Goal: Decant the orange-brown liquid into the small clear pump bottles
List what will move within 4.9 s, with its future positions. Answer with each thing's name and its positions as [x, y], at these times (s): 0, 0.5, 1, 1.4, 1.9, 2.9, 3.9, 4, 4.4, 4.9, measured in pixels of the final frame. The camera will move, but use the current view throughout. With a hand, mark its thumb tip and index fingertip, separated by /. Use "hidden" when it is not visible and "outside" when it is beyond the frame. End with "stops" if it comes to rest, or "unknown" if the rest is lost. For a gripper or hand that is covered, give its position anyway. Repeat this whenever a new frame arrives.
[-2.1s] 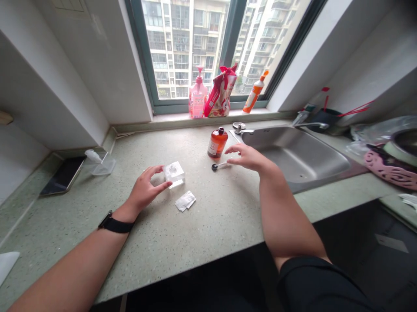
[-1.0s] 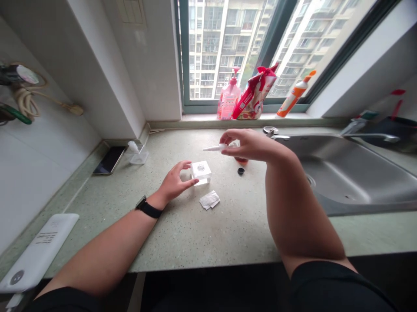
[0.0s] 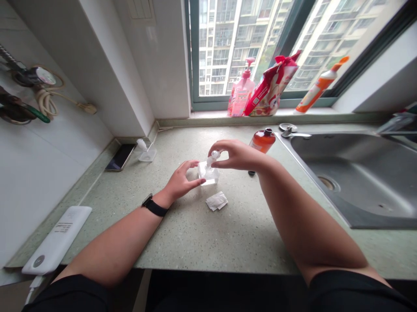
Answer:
right hand: [211, 167]/[209, 161] [209, 165]/[207, 158] [210, 170]/[206, 164] [210, 169]/[205, 166] [211, 171]/[211, 169] [211, 169]/[202, 166] [218, 168]/[204, 165] [219, 167]/[207, 166] [218, 166]/[205, 162] [216, 165]/[205, 162]

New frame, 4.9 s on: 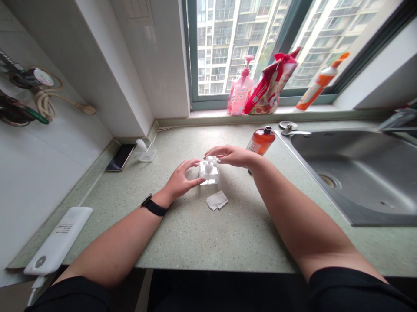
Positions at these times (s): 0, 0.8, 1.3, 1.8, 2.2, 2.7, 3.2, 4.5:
small clear square bottle: [208, 174] [209, 174] [209, 174] [208, 174] [207, 174] [207, 173] [204, 173] [245, 147]
white pump head with tube: [210, 161] [210, 161] [209, 161] [209, 161] [210, 161] [210, 160] [206, 161] [255, 129]
left hand: [205, 180]/[201, 164] [205, 180]/[201, 163] [205, 180]/[200, 163] [205, 180]/[200, 164] [204, 180]/[200, 164] [205, 180]/[200, 164] [201, 180]/[196, 161] [199, 172]/[196, 160]
right hand: [216, 164]/[205, 162] [210, 172]/[202, 166] [206, 172]/[203, 164] [206, 172]/[204, 163] [214, 167]/[207, 158] [213, 161]/[211, 157] [213, 161]/[210, 158] [250, 133]/[250, 130]

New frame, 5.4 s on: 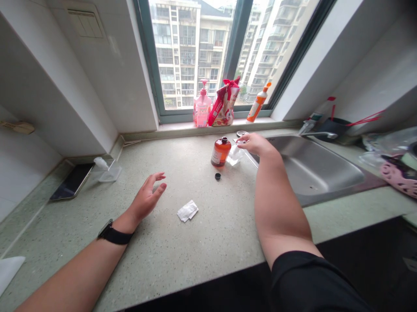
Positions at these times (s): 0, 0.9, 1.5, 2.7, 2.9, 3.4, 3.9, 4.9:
small clear square bottle: [110, 172] [110, 172] [110, 172] [110, 172] [110, 172] [110, 172] [101, 174] [167, 180]
white pump head with tube: [102, 164] [102, 164] [102, 164] [102, 164] [102, 164] [102, 164] [97, 167] [172, 176]
orange-brown bottle with white label: [221, 152] [218, 152] [211, 154] stops
left hand: [165, 184]/[165, 175] [166, 184]/[165, 175] [166, 185]/[165, 175] [165, 184]/[165, 175] [166, 185]/[165, 176] [150, 174]/[149, 169] [111, 167]/[82, 160] [171, 190]/[157, 173]
right hand: [237, 148]/[236, 143] [219, 152]/[222, 144] [233, 147]/[236, 141] [231, 144]/[234, 143] [232, 144]/[234, 143] [232, 128]/[232, 126] [197, 141]/[196, 144] [175, 183]/[174, 173]

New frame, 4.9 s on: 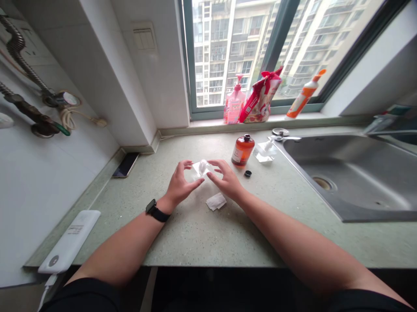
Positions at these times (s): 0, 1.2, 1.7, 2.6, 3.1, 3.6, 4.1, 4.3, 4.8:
left hand: [202, 180]/[191, 163] [206, 187]/[200, 169] [207, 187]/[200, 168] [205, 185]/[198, 167] [205, 183]/[198, 167] [205, 185]/[199, 168] [205, 184]/[200, 169] [204, 183]/[199, 168] [201, 181]/[198, 165]

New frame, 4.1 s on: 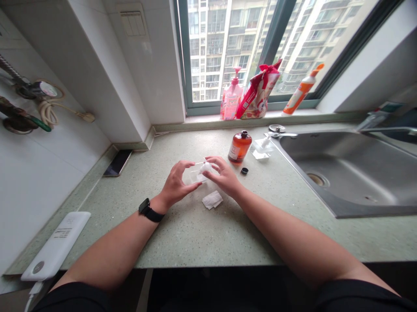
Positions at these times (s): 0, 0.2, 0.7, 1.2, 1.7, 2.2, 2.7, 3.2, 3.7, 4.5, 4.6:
small clear square bottle: [197, 174] [196, 173] [191, 172] [186, 167] [185, 166] [195, 167] [197, 169] stops
white pump head with tube: [205, 169] [204, 168] [208, 165] [216, 160] [223, 153] [261, 161] [268, 172] [264, 174] [264, 174] [258, 175] [258, 175]
left hand: [201, 183]/[195, 167] [200, 182]/[195, 166] [197, 180]/[194, 163] [191, 175]/[186, 159] [191, 173]/[183, 158] [195, 177]/[186, 160] [196, 178]/[187, 161] stops
right hand: [202, 173]/[204, 166] [203, 173]/[204, 167] [206, 170]/[208, 164] [215, 165]/[216, 158] [223, 156]/[226, 150] [262, 165]/[259, 158] [266, 177]/[263, 172] [265, 179]/[258, 170] [260, 179]/[257, 170] [233, 150]/[245, 140] [232, 149]/[244, 140]

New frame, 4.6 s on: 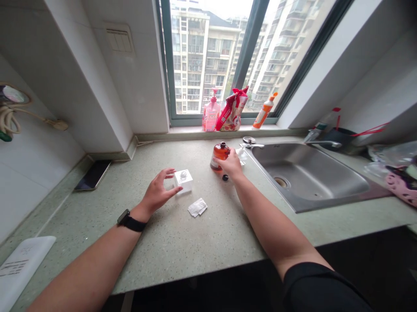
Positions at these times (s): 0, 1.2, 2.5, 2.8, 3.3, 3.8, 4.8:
orange-brown bottle with white label: [220, 157] [203, 164] [200, 167] [200, 166] stops
left hand: [182, 188]/[175, 172] [183, 190]/[176, 177] [189, 192]/[178, 178] stops
right hand: [213, 158]/[224, 150] [201, 172]/[204, 155] [205, 171]/[199, 159] stops

